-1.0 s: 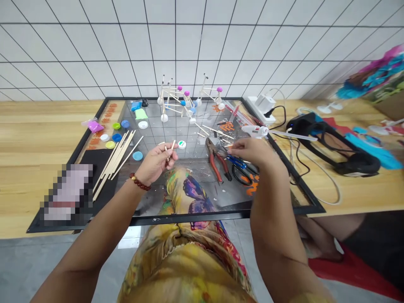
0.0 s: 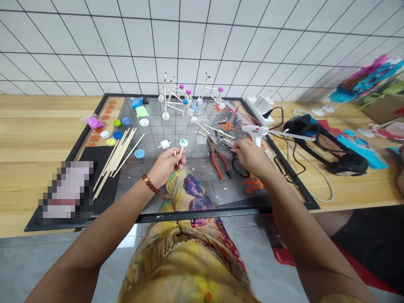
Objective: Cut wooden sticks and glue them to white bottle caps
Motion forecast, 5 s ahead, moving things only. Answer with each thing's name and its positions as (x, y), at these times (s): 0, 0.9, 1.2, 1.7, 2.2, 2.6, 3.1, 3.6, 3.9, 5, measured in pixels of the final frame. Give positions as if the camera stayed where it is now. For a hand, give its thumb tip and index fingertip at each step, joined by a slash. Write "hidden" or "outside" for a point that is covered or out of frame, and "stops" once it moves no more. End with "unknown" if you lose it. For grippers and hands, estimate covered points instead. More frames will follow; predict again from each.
short wooden stick: (181, 153) (180, 152) (184, 156) (189, 157) (187, 159) (170, 148) (141, 132) (161, 145) (170, 152) (159, 157)
short wooden stick: (175, 157) (176, 159) (180, 163) (183, 166) (182, 166) (173, 159) (180, 154) (186, 150) (178, 146) (176, 145)
left hand: (185, 155)/(184, 154) (185, 153)/(185, 151) (188, 156)/(188, 156) (195, 161)/(193, 163) (196, 161)/(193, 168) (179, 147)/(177, 149) (145, 128)/(150, 135) (147, 131)/(147, 134) (182, 153)/(179, 157) (163, 154)/(158, 152)
right hand: (234, 149)/(232, 151) (204, 135)/(203, 136) (199, 143)/(195, 141) (189, 148)/(187, 152) (187, 148)/(190, 154) (180, 156)/(187, 166) (169, 182)/(178, 179) (187, 151)/(186, 153) (174, 151)/(172, 152) (175, 148)/(174, 147)

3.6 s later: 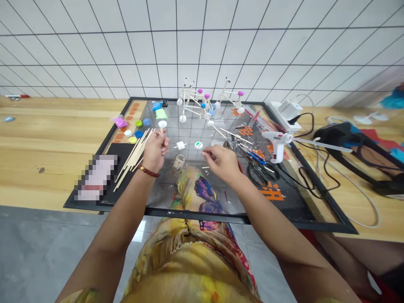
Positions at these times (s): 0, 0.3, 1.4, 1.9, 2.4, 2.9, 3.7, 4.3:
short wooden stick: (177, 145) (186, 152) (174, 157) (175, 156) (173, 152) (170, 146) (176, 149) (191, 150)
short wooden stick: (201, 151) (194, 148) (191, 146) (189, 146) (210, 136) (188, 164) (189, 169) (188, 172)
left hand: (166, 131)/(166, 134) (197, 154)/(194, 158) (178, 154)/(173, 152) (177, 152)/(174, 151) (173, 146)/(172, 146) (175, 138)/(170, 139) (179, 148)/(176, 146) (183, 151)/(176, 144)
right hand: (202, 153)/(200, 155) (189, 152)/(188, 152) (190, 149)/(189, 148) (190, 149)/(188, 148) (208, 141)/(207, 140) (193, 168)/(189, 168) (187, 164)/(188, 161) (193, 155)/(191, 157)

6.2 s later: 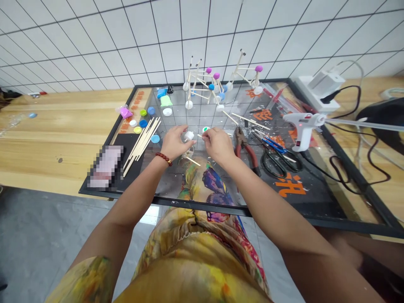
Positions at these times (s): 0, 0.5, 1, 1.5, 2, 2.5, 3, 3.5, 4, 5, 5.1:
white hot glue gun: (306, 126) (306, 126) (306, 126) (306, 126) (306, 126) (306, 126) (305, 123) (319, 99) (221, 132) (220, 136) (219, 136)
left hand: (192, 142)/(189, 129) (189, 146)/(192, 137) (191, 145)/(192, 137) (191, 144)/(193, 138) (191, 144)/(193, 138) (190, 144)/(192, 137) (188, 141)/(186, 128) (189, 136)/(187, 129) (190, 136)/(188, 129) (193, 135)/(185, 121) (193, 136)/(185, 121)
right hand: (205, 139)/(201, 139) (201, 142)/(198, 142) (200, 143)/(197, 142) (200, 142)/(197, 142) (200, 142)/(196, 142) (199, 142)/(196, 142) (305, 133)/(316, 140) (306, 105)/(299, 113) (214, 136)/(211, 139) (212, 144)/(217, 138) (212, 144)/(216, 140)

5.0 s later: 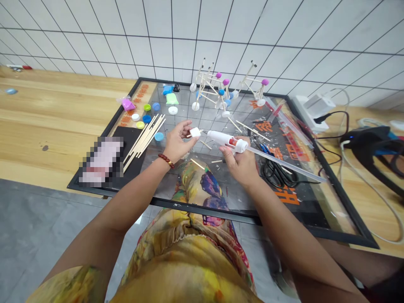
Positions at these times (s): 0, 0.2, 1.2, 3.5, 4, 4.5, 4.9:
white hot glue gun: (228, 141) (228, 142) (228, 141) (289, 141) (309, 148) (309, 153) (309, 153)
left hand: (199, 137)/(192, 122) (199, 139)/(193, 122) (197, 140)/(191, 117) (194, 136)/(189, 128) (191, 135)/(186, 127) (191, 136)/(188, 129) (192, 138)/(189, 130)
right hand: (221, 148)/(224, 143) (221, 148)/(223, 145) (221, 149)/(224, 144) (279, 147)/(282, 144) (289, 153)/(299, 151) (222, 154)/(218, 156) (209, 143)/(206, 143)

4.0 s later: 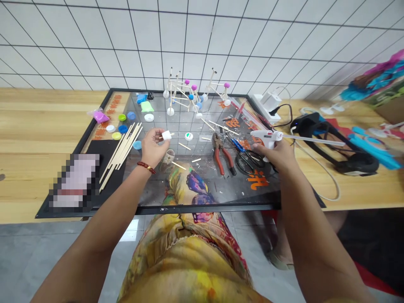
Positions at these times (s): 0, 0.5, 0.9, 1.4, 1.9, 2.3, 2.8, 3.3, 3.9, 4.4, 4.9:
white bottle cap wheel with axle: (167, 136) (167, 136) (168, 138) (171, 140) stops
left hand: (170, 140)/(164, 133) (170, 141)/(165, 135) (171, 143)/(167, 136) (173, 146)/(170, 139) stops
right hand: (255, 144)/(261, 141) (199, 154)/(196, 156) (187, 145)/(185, 146) (186, 145)/(184, 146) stops

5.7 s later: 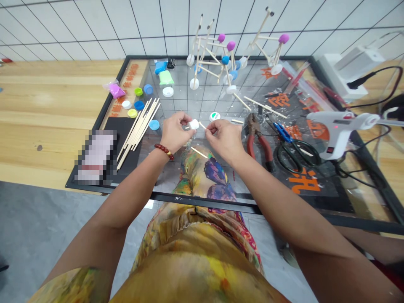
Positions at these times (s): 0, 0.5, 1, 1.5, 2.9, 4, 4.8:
short wooden stick: (199, 152) (199, 152) (199, 152) (195, 150) (210, 146) (211, 131) (201, 141)
left hand: (193, 131)/(190, 124) (194, 133)/(192, 121) (184, 112)/(178, 101) (169, 103)/(162, 94) (212, 150)/(233, 135) (206, 131)/(212, 128) (216, 138)/(212, 115)
right hand: (207, 131)/(206, 132) (205, 132)/(206, 128) (244, 106)/(239, 110) (199, 153)/(201, 153) (206, 150)/(207, 159) (216, 134)/(211, 146) (214, 135)/(212, 145)

